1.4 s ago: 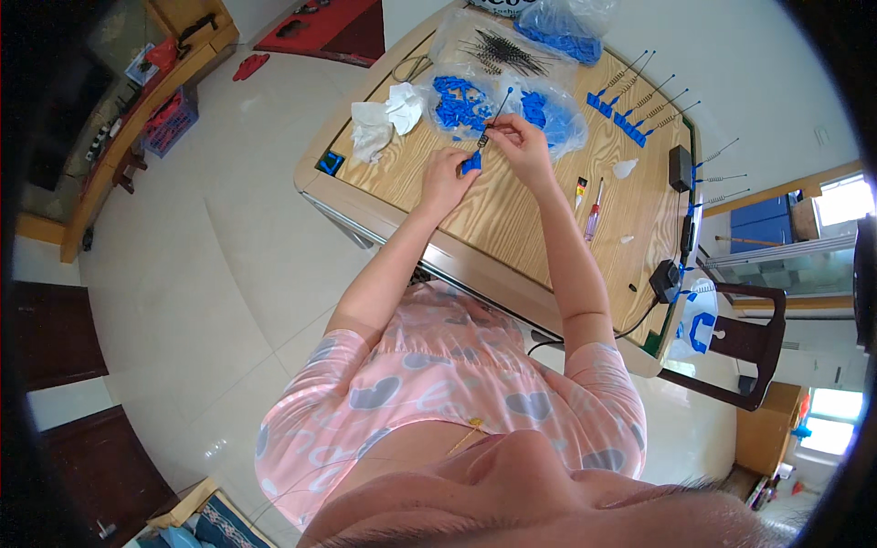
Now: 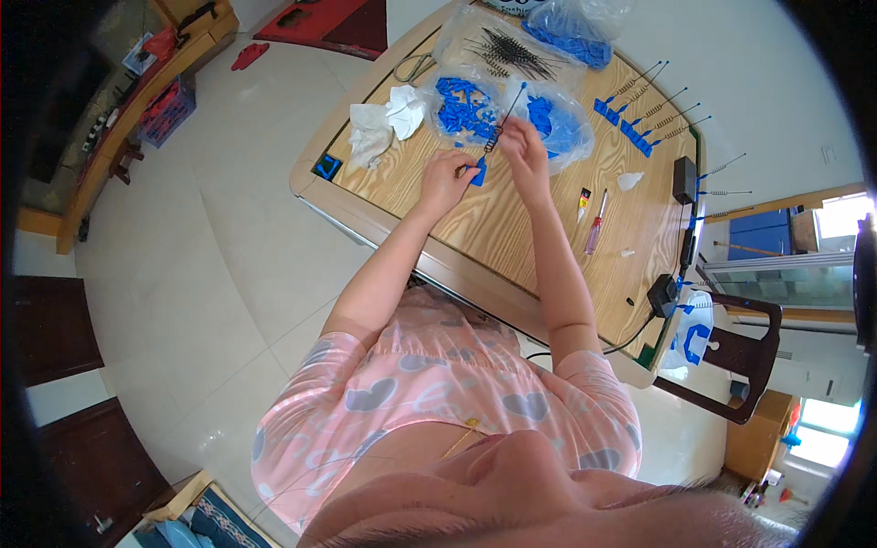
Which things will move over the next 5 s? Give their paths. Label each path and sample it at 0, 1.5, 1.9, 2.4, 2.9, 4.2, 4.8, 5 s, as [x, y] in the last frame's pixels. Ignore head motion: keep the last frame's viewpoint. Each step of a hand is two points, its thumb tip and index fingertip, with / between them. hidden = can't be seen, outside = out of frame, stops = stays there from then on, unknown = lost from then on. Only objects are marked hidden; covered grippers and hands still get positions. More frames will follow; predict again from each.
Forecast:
coiled wire antenna with blue base: [493, 138] [493, 139] [491, 142] [552, 119] [682, 157] [681, 149] stops
left hand: [479, 171]/[474, 166] [479, 171]/[475, 166] [478, 172]/[473, 167] [479, 169]/[470, 151] [469, 178]/[469, 169] [467, 162]/[460, 177] [462, 158]/[462, 155] [457, 143]/[455, 139]
right hand: [500, 137]/[503, 124] [520, 93]/[521, 84] [504, 123]/[506, 106] [562, 116]/[562, 105] [689, 147]/[693, 146] [698, 135]/[690, 153] [500, 147]/[503, 136] [499, 141]/[503, 135]

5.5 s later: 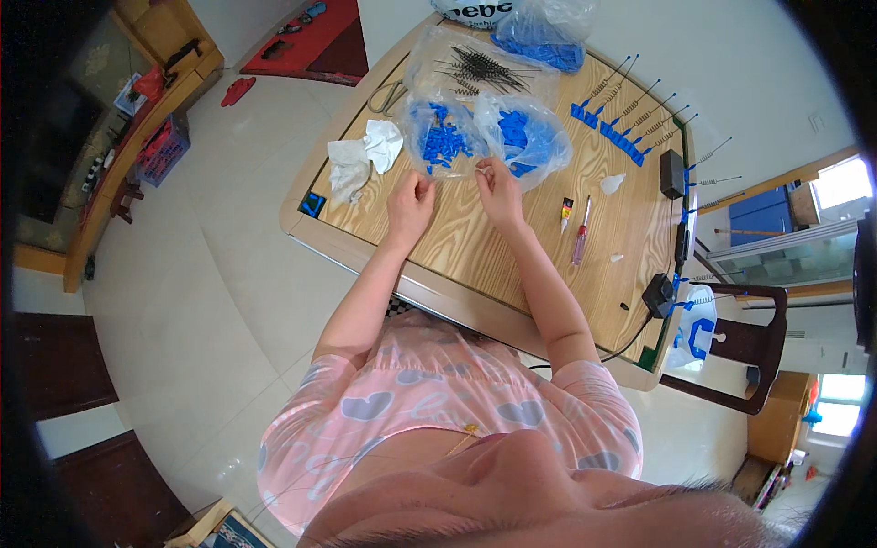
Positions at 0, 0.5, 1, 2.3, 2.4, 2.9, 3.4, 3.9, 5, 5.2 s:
left hand: [434, 186]/[423, 188] [446, 189]/[443, 173] [438, 184]/[438, 176] [480, 151]/[481, 146] [480, 152]/[482, 146] [486, 160]/[490, 151] [505, 162]/[514, 149] [516, 197]/[531, 191] [537, 165]/[538, 147] [535, 165]/[533, 147]
right hand: [477, 176]/[480, 167] [493, 156]/[494, 150] [524, 136]/[524, 127] [536, 140]/[527, 129] [529, 137]/[519, 127] [560, 138]/[559, 133] [564, 158]/[564, 159] [556, 155]/[555, 157] [574, 147]/[570, 123] [575, 142]/[572, 126]

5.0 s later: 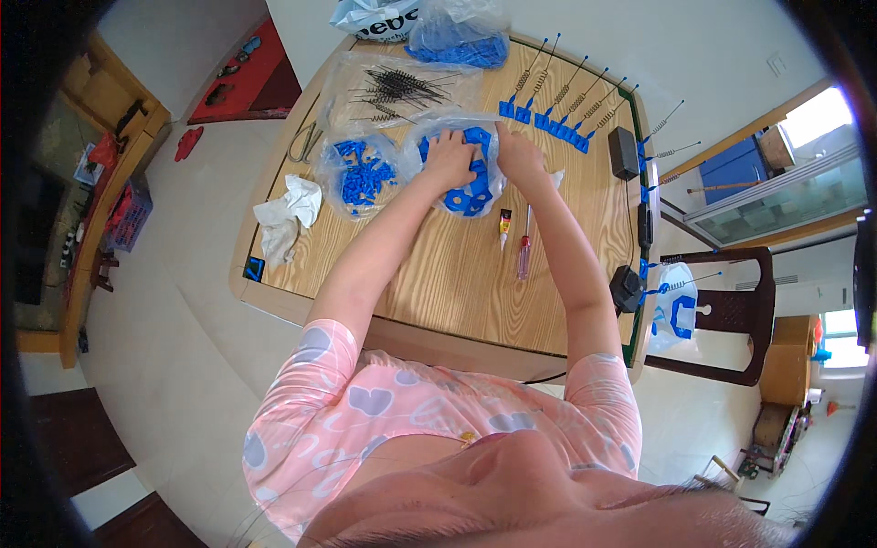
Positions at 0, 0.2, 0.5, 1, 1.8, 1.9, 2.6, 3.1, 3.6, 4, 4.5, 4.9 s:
solid blue rectangular plate: hidden hidden [426, 224] [411, 257] stops
left hand: [471, 178]/[469, 158] [465, 181]/[460, 162] [423, 234]/[420, 211] [416, 185]/[410, 163] [415, 154]/[421, 135] [419, 166]/[424, 149] [430, 174]/[433, 165] [421, 140]/[415, 136] [426, 131]/[418, 128] [423, 141]/[417, 138] [420, 132]/[411, 131] [424, 130]/[415, 126]
right hand: [507, 150]/[500, 125] [506, 145]/[500, 128] [469, 192]/[458, 183] [445, 202]/[443, 189] [447, 162]/[435, 150] [458, 160]/[449, 151] [454, 157]/[444, 150] [463, 146]/[464, 142] [462, 141]/[463, 127] [447, 138]/[445, 127] stops

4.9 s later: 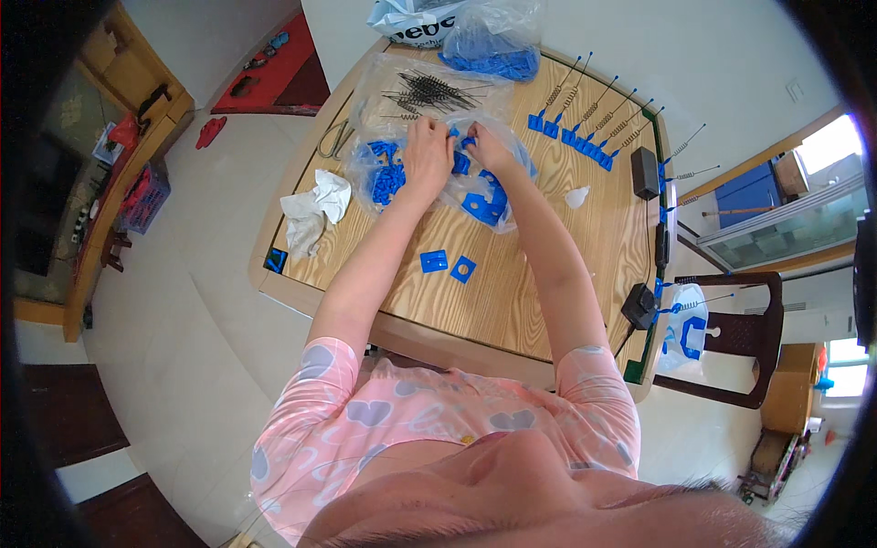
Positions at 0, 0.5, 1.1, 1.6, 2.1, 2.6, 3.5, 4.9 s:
left hand: [453, 137]/[444, 132] [444, 153]/[442, 149] [451, 171]/[451, 165] [475, 180]/[481, 166] [467, 187]/[469, 171] stops
right hand: [465, 148]/[465, 133] [472, 149]/[478, 143] [467, 147]/[468, 143] [508, 167]/[503, 164] [529, 156]/[528, 153] [504, 190]/[501, 180] [496, 206]/[486, 186] [486, 210]/[490, 194]

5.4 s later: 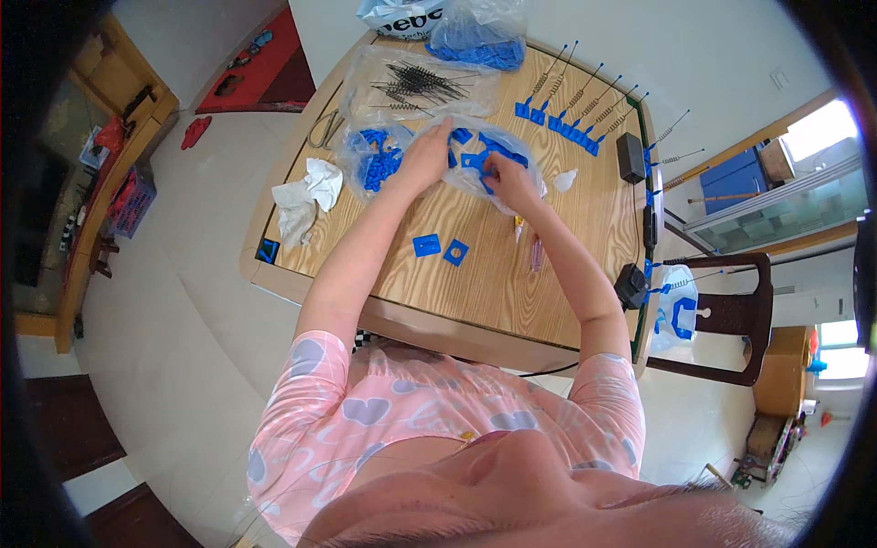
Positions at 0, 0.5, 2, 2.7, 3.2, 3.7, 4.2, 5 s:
left hand: [450, 148]/[454, 134] [455, 172]/[457, 163] [484, 204]/[490, 193] [478, 211]/[485, 196] [467, 174]/[466, 153] [370, 243]/[372, 233] [372, 257]/[371, 247] [365, 253]/[366, 245]
right hand: [490, 180]/[492, 170] [487, 162]/[482, 151] [509, 168]/[508, 159] [498, 168]/[502, 158] [493, 155]/[487, 150] [476, 203]/[470, 201] [473, 212]/[465, 211] [511, 158]/[509, 149]

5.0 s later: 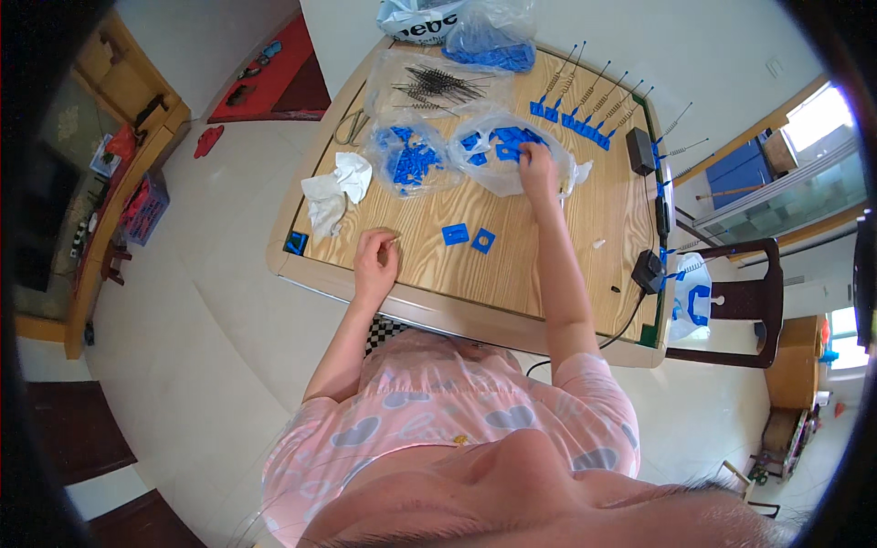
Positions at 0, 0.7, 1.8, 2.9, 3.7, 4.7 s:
blue plate with round hole: [484, 241] [484, 241] [468, 229] [406, 236] [404, 249] [406, 234]
small white glue bottle: [582, 171] [582, 171] [582, 171] [608, 167] [417, 215] [439, 203]
left hand: [392, 244]/[394, 236] [429, 239]/[428, 226] [466, 238]/[460, 222] [394, 247]/[413, 225] [386, 256]/[410, 245] [409, 244]/[402, 225]
right hand: [527, 152]/[525, 144] [491, 212]/[492, 206] [477, 225]/[479, 220] [586, 165]/[600, 161] [434, 216]/[423, 199] [438, 219]/[438, 200]

